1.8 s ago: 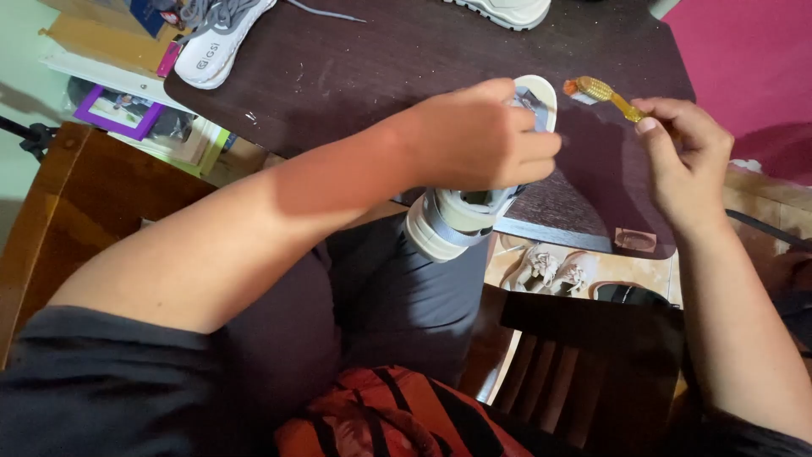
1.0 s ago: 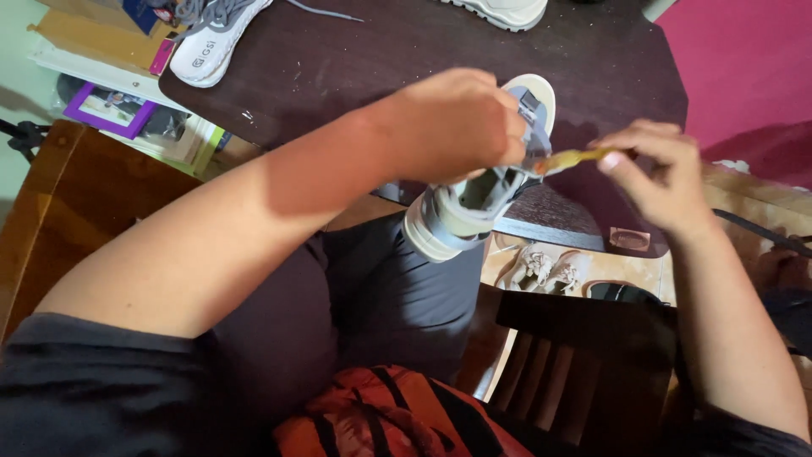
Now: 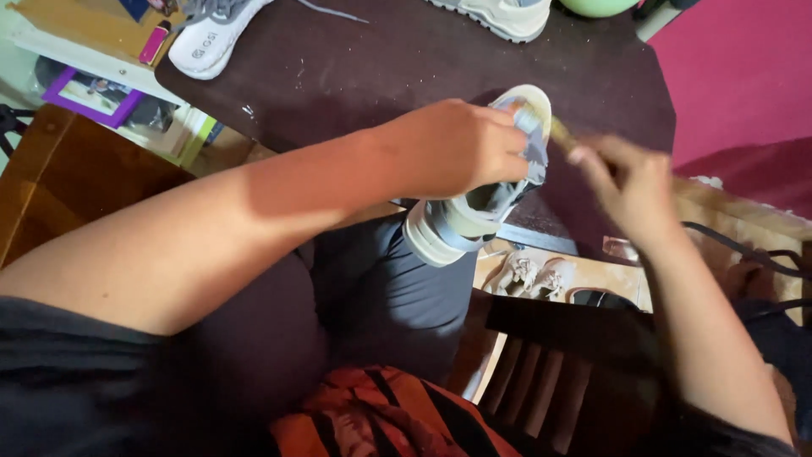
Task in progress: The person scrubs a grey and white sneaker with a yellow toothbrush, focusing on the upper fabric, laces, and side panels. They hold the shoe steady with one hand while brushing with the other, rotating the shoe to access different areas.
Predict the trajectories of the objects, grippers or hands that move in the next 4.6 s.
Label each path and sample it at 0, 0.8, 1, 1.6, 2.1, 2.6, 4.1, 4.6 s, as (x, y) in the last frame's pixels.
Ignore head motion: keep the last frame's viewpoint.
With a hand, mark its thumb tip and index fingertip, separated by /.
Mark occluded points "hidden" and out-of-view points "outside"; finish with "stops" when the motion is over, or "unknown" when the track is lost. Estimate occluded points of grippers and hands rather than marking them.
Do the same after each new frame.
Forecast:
grey and white sneaker: (487, 190) (470, 128) (480, 126) (469, 124) (469, 136) (468, 138) (454, 147) (456, 148)
yellow toothbrush: (562, 135) (601, 115) (587, 126) (582, 137) (589, 134) (556, 167) (541, 175) (526, 200)
left hand: (506, 149)/(495, 172) (407, 80)/(450, 80) (475, 101)/(461, 63) (513, 129)/(500, 89) (529, 95)/(492, 111) (519, 102)/(494, 97) (484, 126)/(483, 110) (493, 120)/(504, 82)
right hand: (574, 153)/(572, 147) (620, 137)/(619, 130) (614, 141)/(609, 143) (610, 139)/(607, 153) (615, 137)/(612, 149) (575, 162)/(573, 167) (558, 173)/(566, 177) (536, 197)/(540, 187)

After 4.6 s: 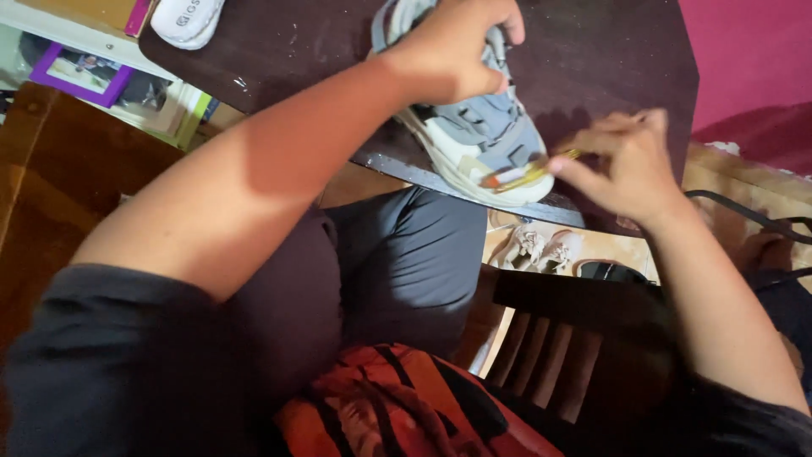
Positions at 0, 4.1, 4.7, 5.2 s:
grey and white sneaker: (464, 117) (476, 96) (478, 106) (445, 111)
yellow toothbrush: (538, 171) (555, 139) (597, 96) (607, 119)
left hand: (505, 85)/(516, 41) (479, 62)/(438, 57) (456, 100)/(444, 88) (495, 71)/(440, 51)
right hand: (550, 168)/(553, 157) (573, 135)/(619, 155) (613, 93)/(638, 123) (624, 103)/(626, 113)

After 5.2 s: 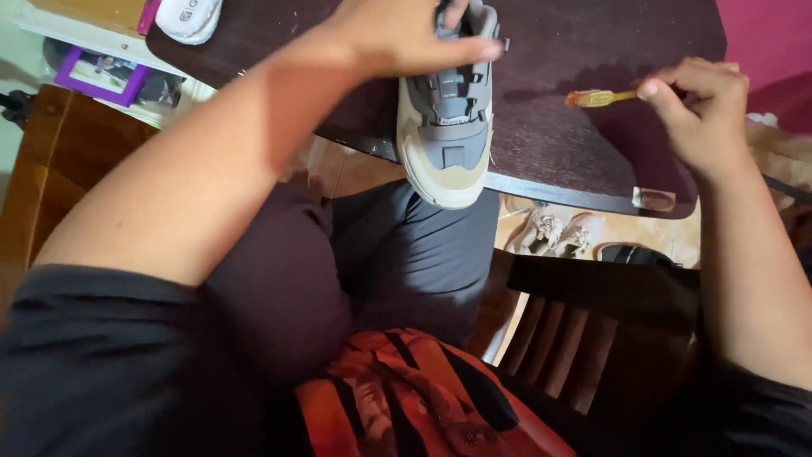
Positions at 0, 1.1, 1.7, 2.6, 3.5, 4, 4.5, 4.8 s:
grey and white sneaker: (448, 96) (489, 95) (492, 85) (492, 88) (498, 88) stops
yellow toothbrush: (622, 96) (601, 90) (599, 60) (608, 72) (602, 92) (590, 81) (591, 83) (587, 95)
left hand: (497, 52)/(441, 35) (531, 54)/(496, 67) (517, 41)/(484, 64) (515, 43)/(481, 55) (544, 70)/(540, 45) (529, 45)/(525, 40) (517, 94)/(521, 51) (527, 85)/(549, 24)
right hand: (640, 78)/(643, 89) (645, 81)/(643, 76) (614, 65)/(628, 77) (631, 65)/(642, 85) (630, 82)/(648, 100) (614, 81)/(639, 109) (618, 79)/(649, 121) (611, 87)/(632, 118)

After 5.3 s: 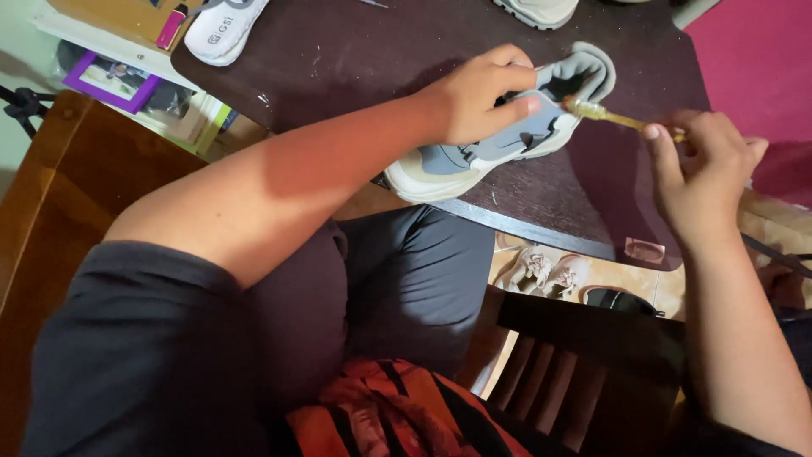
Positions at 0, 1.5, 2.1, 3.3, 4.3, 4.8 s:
yellow toothbrush: (619, 119) (655, 102) (586, 130) (537, 154) (660, 106) (647, 82)
left hand: (535, 108)/(522, 103) (529, 122)/(515, 106) (536, 110)/(508, 110) (535, 85)/(505, 109) (539, 92)/(508, 110) (546, 112)/(519, 126)
right hand: (649, 126)/(661, 133) (678, 115)/(681, 116) (604, 136)/(610, 131) (569, 153)/(569, 143) (699, 107)/(703, 107) (683, 59)/(690, 43)

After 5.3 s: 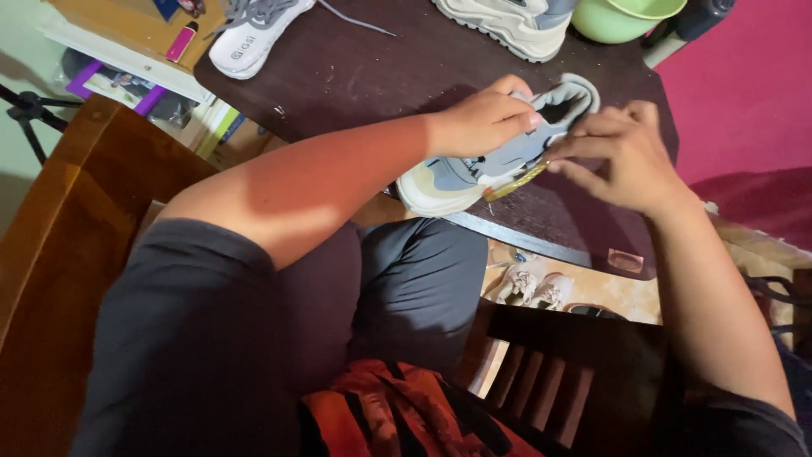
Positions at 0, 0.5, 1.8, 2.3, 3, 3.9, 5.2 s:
grey and white sneaker: (497, 155) (500, 155) (498, 150) (499, 151) (498, 149) (500, 143) (511, 144)
yellow toothbrush: (528, 176) (574, 152) (553, 149) (534, 164) (586, 138) (598, 154) (557, 171)
left hand: (537, 115)/(528, 139) (538, 115)/(523, 137) (535, 114)/(525, 136) (535, 112)/(530, 131) (537, 111)/(521, 135) (538, 89)/(511, 113) (503, 139)/(500, 115)
right hand: (562, 162)/(560, 153) (600, 146)/(603, 142) (574, 158)/(581, 147) (566, 161)/(575, 163) (604, 147)/(624, 148) (623, 152)/(634, 148) (588, 173)/(590, 164)

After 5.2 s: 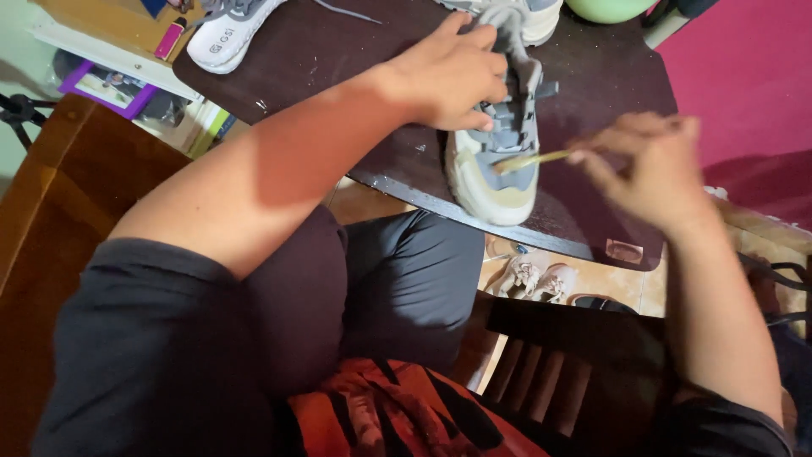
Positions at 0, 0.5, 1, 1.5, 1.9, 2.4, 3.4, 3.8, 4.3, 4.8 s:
grey and white sneaker: (497, 129) (489, 127) (487, 127) (485, 125) (485, 129) (481, 130) (478, 125) stops
yellow toothbrush: (546, 157) (557, 149) (578, 121) (547, 155) (538, 156) (585, 114) (577, 117) (567, 127) (547, 150) (594, 107)
left hand: (489, 124)/(487, 99) (491, 134)/(464, 120) (481, 148)/(491, 116) (476, 147)/(498, 122) (474, 134)/(481, 120) (479, 119)/(498, 103) (479, 92)/(491, 98) (459, 113)/(487, 109) (470, 101)/(489, 110) (463, 119)/(491, 96)
right hand: (577, 158)/(581, 149) (587, 144)/(589, 146) (600, 125)/(606, 119) (582, 145)/(586, 139) (575, 149)/(572, 141) (607, 120)/(616, 117) (599, 123)/(607, 118) (590, 130)/(598, 124) (579, 147)/(582, 138) (608, 117)/(609, 112)

